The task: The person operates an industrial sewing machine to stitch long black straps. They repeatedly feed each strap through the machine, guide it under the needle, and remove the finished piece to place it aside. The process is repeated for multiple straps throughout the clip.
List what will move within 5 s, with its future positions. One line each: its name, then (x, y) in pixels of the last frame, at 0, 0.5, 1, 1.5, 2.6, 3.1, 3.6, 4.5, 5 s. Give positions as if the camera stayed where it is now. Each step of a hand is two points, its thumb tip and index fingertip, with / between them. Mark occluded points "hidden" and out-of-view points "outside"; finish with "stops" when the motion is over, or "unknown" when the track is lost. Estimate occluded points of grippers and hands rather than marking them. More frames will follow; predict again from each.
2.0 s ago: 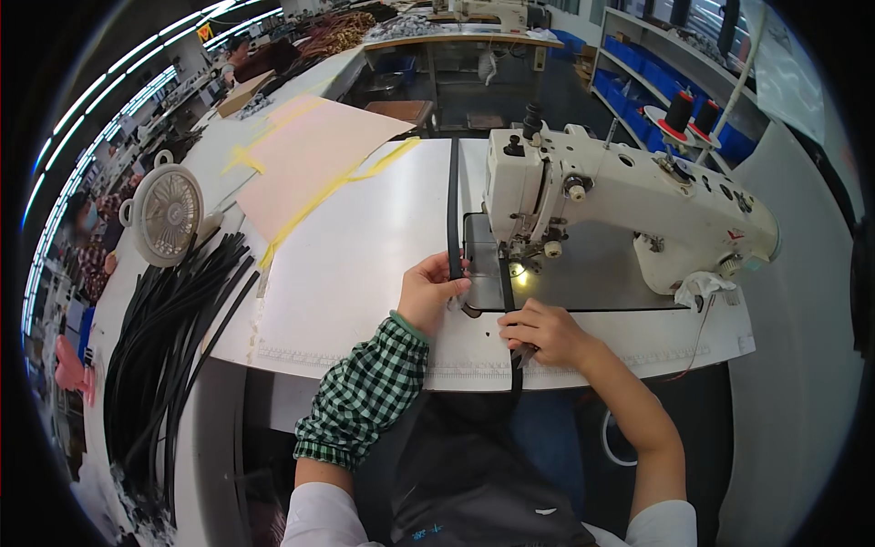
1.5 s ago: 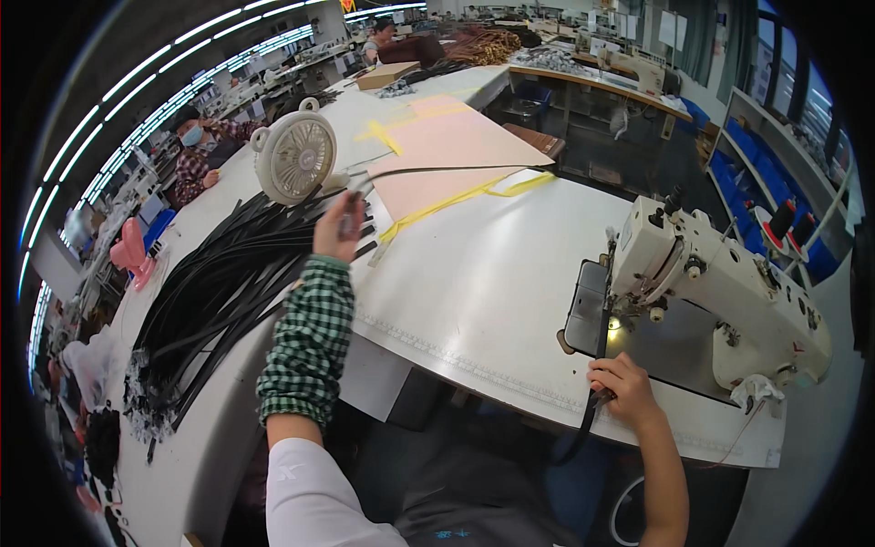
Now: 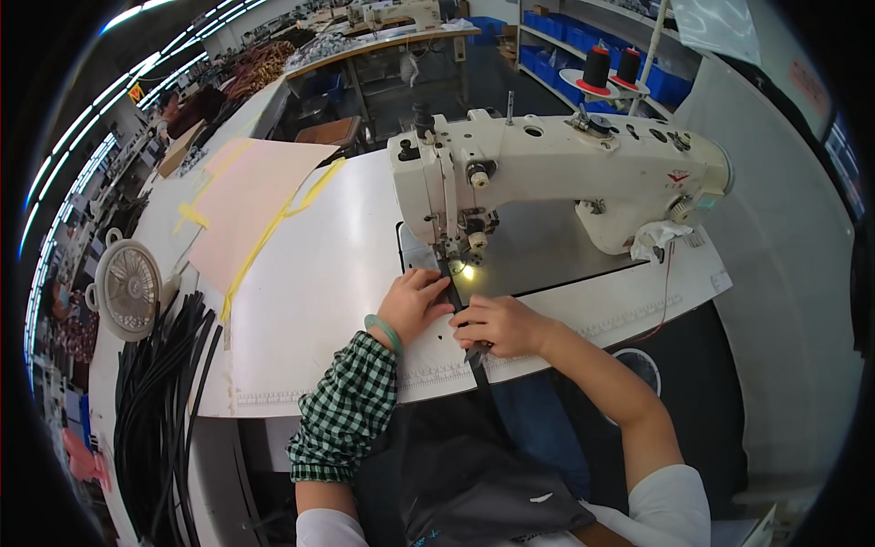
long black strap: (455, 301) (451, 289) (447, 274) (451, 283) (446, 274) (446, 276) (440, 265) (420, 223) (436, 215)
thread snips on a red cord: (476, 353) (479, 353) (484, 353) (482, 351) (480, 352) (479, 336) (516, 325) (529, 323) (768, 162)
left hand: (447, 308)/(447, 280) (449, 307)/(449, 278) (452, 305)/(451, 276) (450, 307)/(450, 276) (451, 308)/(449, 276) (448, 306)/(447, 279) (439, 288)/(442, 280) (425, 248)/(429, 246) (435, 248)/(438, 247)
right hand: (470, 344)/(467, 339) (467, 346)/(465, 339) (470, 340)/(466, 335) (471, 341)/(467, 335) (470, 344)/(469, 341) (472, 327)/(468, 319) (508, 312)/(503, 306) (520, 309)/(513, 300) (749, 152)/(756, 154)

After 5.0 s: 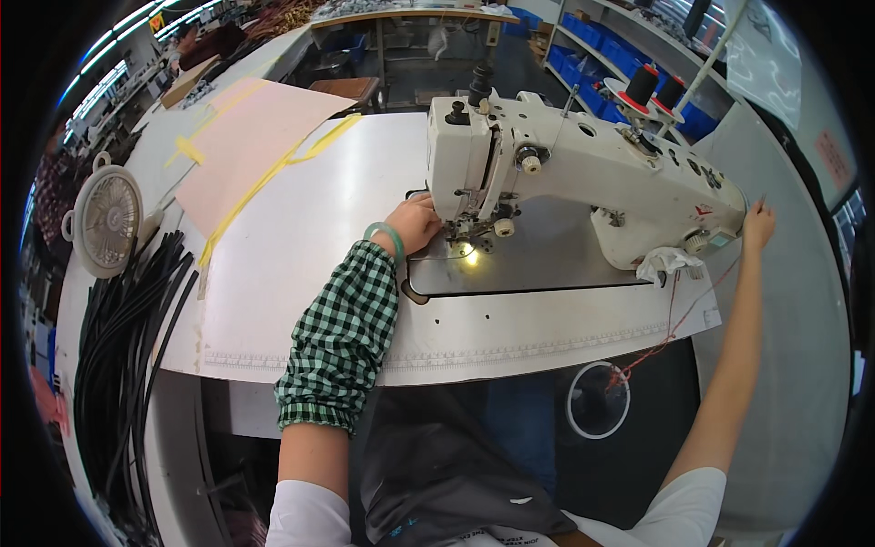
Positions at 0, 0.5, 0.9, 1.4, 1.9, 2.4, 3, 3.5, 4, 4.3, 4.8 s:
long black strap: (431, 194) (393, 151) (359, 157) (357, 150) (357, 153) (354, 152) (353, 155) (372, 160) (379, 163) (371, 141) (446, 425)
thread snips on a red cord: (760, 206) hidden hidden hidden hidden hidden hidden hidden hidden hidden (495, 299)
sewing machine handwheel: (738, 213) (718, 203) stops
left hand: (425, 228)/(427, 228) (416, 230)/(415, 226) (417, 251)/(415, 246) (422, 249)/(419, 242) (419, 248)/(417, 242) (419, 246)/(417, 241) (417, 243)/(412, 238) (440, 276)/(439, 266) (453, 272)/(447, 262) (453, 277)/(446, 275) (418, 444)/(433, 403)
right hand: (744, 194)/(750, 197) (724, 210)/(715, 216) (722, 212)/(714, 217) (727, 217)/(719, 218) (722, 214)/(716, 219) (725, 211)/(720, 217) (725, 203)/(718, 208) (724, 211)/(718, 215) (725, 236)/(723, 236) (667, 257)/(661, 248) (500, 285)/(463, 288)

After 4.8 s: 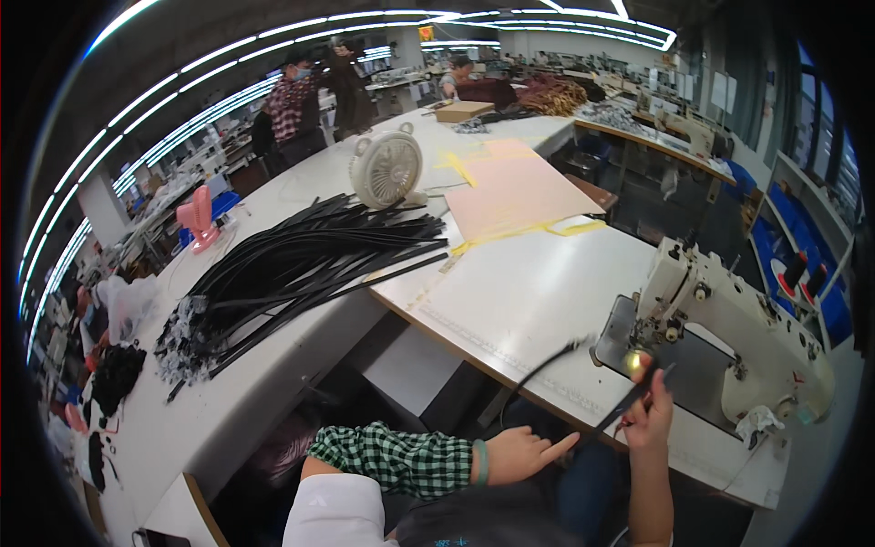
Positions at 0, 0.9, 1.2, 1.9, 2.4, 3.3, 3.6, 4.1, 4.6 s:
long black strap: (567, 451) (615, 419) (614, 418) (609, 424) (615, 418) (616, 427) (622, 415) (620, 418) (620, 408)
thread snips on a red cord: (654, 383) hidden hidden (577, 500) (605, 468) hidden hidden hidden (626, 424)
left hand: (534, 457)/(570, 433) (487, 162)/(475, 142) (499, 156)/(480, 137) (618, 372)/(626, 357) (617, 381)/(632, 358) stops
right hand: (662, 375)/(640, 366) (588, 480)/(583, 479) (585, 471)/(580, 477) (563, 501)/(548, 506) (593, 463)/(584, 465) (618, 408)/(619, 398) (638, 399)/(631, 385) (613, 414)/(617, 403) (615, 414)/(617, 403)

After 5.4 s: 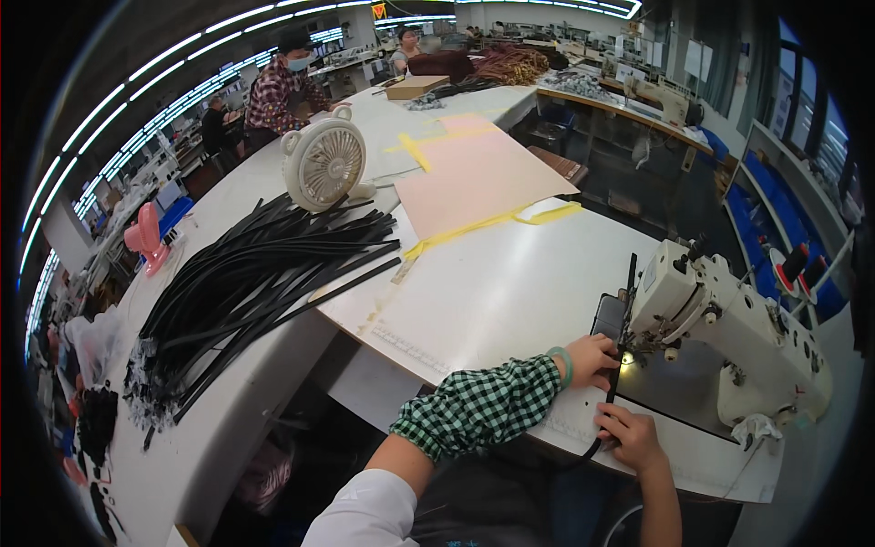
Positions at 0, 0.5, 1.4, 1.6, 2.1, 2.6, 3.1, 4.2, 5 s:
long black strap: (611, 394) (614, 389) (606, 387) (608, 385) (611, 374) (617, 372) (614, 372) (614, 355) (614, 349)
thread snips on a red cord: (610, 443) (610, 445) (597, 443) (597, 446) (601, 442) (605, 447) (599, 460) (620, 400) hidden
left hand: (601, 388)/(616, 365) (603, 389)/(617, 366) (595, 386)/(611, 363) (596, 386)/(611, 365) (597, 386)/(612, 363) (601, 387)/(616, 365) (597, 387)/(613, 363) (603, 367)/(611, 360) (603, 364)/(611, 358)
right hand: (600, 433)/(603, 423) (600, 435)/(602, 424) (594, 433)/(597, 425) (592, 435)/(597, 429) (595, 433)/(597, 425) (597, 434)/(599, 426) (597, 449)/(595, 436) (625, 399)/(620, 387) (840, 391)/(841, 396)

